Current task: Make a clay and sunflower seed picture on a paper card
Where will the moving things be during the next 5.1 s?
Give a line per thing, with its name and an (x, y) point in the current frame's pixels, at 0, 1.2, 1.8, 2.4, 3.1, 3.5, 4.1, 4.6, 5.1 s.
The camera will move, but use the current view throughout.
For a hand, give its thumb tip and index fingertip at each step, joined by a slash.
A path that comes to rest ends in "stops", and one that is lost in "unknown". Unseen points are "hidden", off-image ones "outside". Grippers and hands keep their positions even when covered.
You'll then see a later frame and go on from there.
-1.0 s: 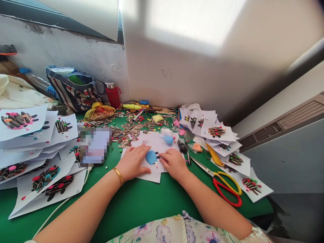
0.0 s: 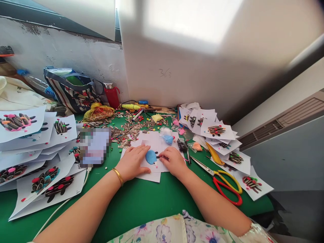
white paper card with blue clay hedgehog: (149, 161) (149, 161) (148, 163) (148, 164) (149, 164) (148, 164) (149, 164) (152, 166) (152, 167)
thin strip of pink clay: (158, 157) (173, 150) (160, 153) (158, 154) (159, 154) (159, 157) (161, 154) (162, 156) (162, 157)
left hand: (149, 170)/(152, 148) (148, 169)/(151, 147) (147, 171)/(151, 154) (152, 176)/(156, 154) (156, 174)/(157, 157) (157, 169)/(157, 154) (157, 170)/(158, 156) (161, 175)/(159, 156) (162, 175)/(159, 156)
right hand: (161, 158)/(159, 157) (179, 153)/(176, 152) (164, 151)/(162, 152) (164, 154)/(160, 154) (163, 152)/(160, 153) (161, 155)/(161, 157) (167, 155)/(162, 154) (167, 158)/(162, 156) (166, 159)/(161, 157)

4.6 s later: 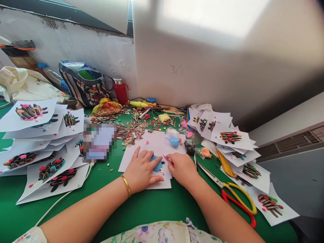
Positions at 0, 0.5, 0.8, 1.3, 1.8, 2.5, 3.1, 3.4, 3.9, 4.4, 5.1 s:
white paper card with blue clay hedgehog: (154, 169) (155, 169) (155, 169) (155, 168) (151, 166) (151, 161) stops
left hand: (163, 180)/(163, 158) (164, 180)/(163, 158) (163, 181)/(163, 159) (165, 186)/(165, 163) (154, 179)/(163, 163) (156, 177)/(161, 168) (156, 176)/(159, 165) (156, 175)/(160, 160) (157, 180)/(162, 162) (157, 178)/(160, 159) (160, 177)/(161, 160)
right hand: (171, 161)/(166, 158) (169, 162)/(164, 159) (174, 163)/(168, 159) (172, 169)/(169, 167) (172, 159)/(168, 158) (168, 159)/(164, 159) (168, 160)/(166, 162) (165, 162)/(164, 164) (169, 159)/(168, 160) (168, 158)/(163, 157) (168, 156)/(164, 157)

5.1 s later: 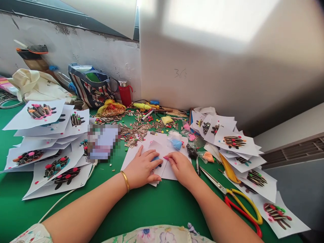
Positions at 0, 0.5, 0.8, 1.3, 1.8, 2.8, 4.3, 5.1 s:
thin strip of pink clay: (166, 158) (166, 157) (166, 156) (165, 162) (166, 160) (166, 159) (166, 165) (174, 165)
left hand: (162, 180)/(163, 162) (160, 176)/(163, 159) (159, 175)/(162, 159) (157, 178)/(162, 167) (158, 181)/(164, 167) (158, 178)/(162, 160) (158, 178)/(162, 160) (154, 181)/(163, 151)
right hand: (170, 159)/(167, 159) (170, 158)/(167, 158) (171, 158)/(168, 158) (169, 162)/(166, 163) (171, 160)/(168, 160) (170, 159)/(167, 160) (170, 164)/(167, 166) (178, 161)/(177, 165)

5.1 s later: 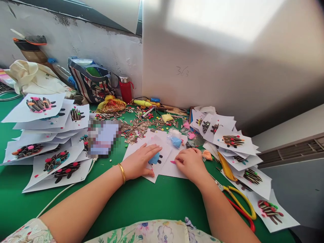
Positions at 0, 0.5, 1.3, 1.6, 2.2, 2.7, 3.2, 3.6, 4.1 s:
white paper card with blue clay hedgehog: (153, 159) (151, 158) (151, 158) (151, 160) (156, 164) (158, 164) (158, 164) (158, 161) (158, 161)
thin strip of pink clay: (173, 162) hidden hidden hidden hidden hidden hidden (179, 169) (179, 169)
small pink clay ball: hidden hidden hidden hidden (167, 146) (168, 141) (171, 153) (178, 148) (186, 143)
blank white paper sheet: (172, 162) (172, 162) (172, 164) (173, 173) (177, 176) (178, 176) (178, 176) (178, 176) (179, 172)
left hand: (153, 177)/(163, 148) (148, 167)/(155, 141) (156, 176)/(156, 150) (149, 177)/(149, 150) (160, 153)/(160, 146) (170, 143)/(167, 145) (175, 151)/(170, 150) (156, 184)/(153, 156) (153, 182)/(154, 153)
right hand: (177, 158)/(176, 162) (170, 164)/(163, 158) (168, 159)/(166, 153) (170, 162)/(169, 161) (173, 159)/(171, 154) (175, 154)/(172, 149) (174, 154)/(170, 153) (180, 151)/(175, 148) (180, 151)/(174, 143)

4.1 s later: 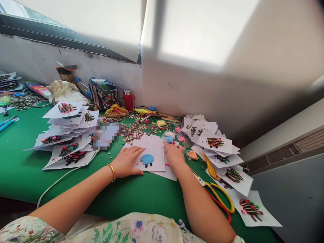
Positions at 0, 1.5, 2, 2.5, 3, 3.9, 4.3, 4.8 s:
handful of sunflower seeds: hidden (134, 127) (135, 121) (126, 126) (131, 138) (133, 142) stops
left hand: (142, 173)/(145, 149) (142, 125)/(139, 122) (139, 117)/(138, 116) (129, 122)/(129, 122) (133, 132)/(133, 133) (135, 135)/(135, 137) stops
right hand: (168, 150)/(164, 143) (161, 154)/(159, 151) (161, 154)/(159, 150) (161, 155)/(159, 151) (162, 154)/(159, 151) (149, 159)/(141, 154) (135, 149)/(133, 146) (133, 142)/(131, 143)

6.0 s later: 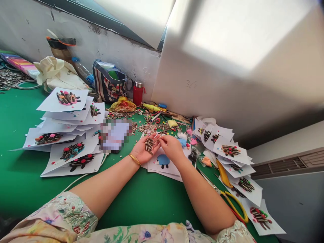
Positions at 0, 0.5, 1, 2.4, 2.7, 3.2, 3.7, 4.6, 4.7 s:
single sunflower seed: (160, 140) (169, 144) hidden (169, 147) (169, 147) (169, 147) (169, 147) hidden hidden
single sunflower seed: hidden hidden (163, 142) (162, 156) (159, 158) stops
right hand: (161, 140)/(158, 142) (172, 145)/(169, 144) (163, 143)/(159, 141) (166, 156)/(162, 156) (163, 157)/(160, 158) (162, 157)/(159, 158) (162, 157)/(159, 158) (164, 148)/(161, 148) (168, 153)/(164, 153)

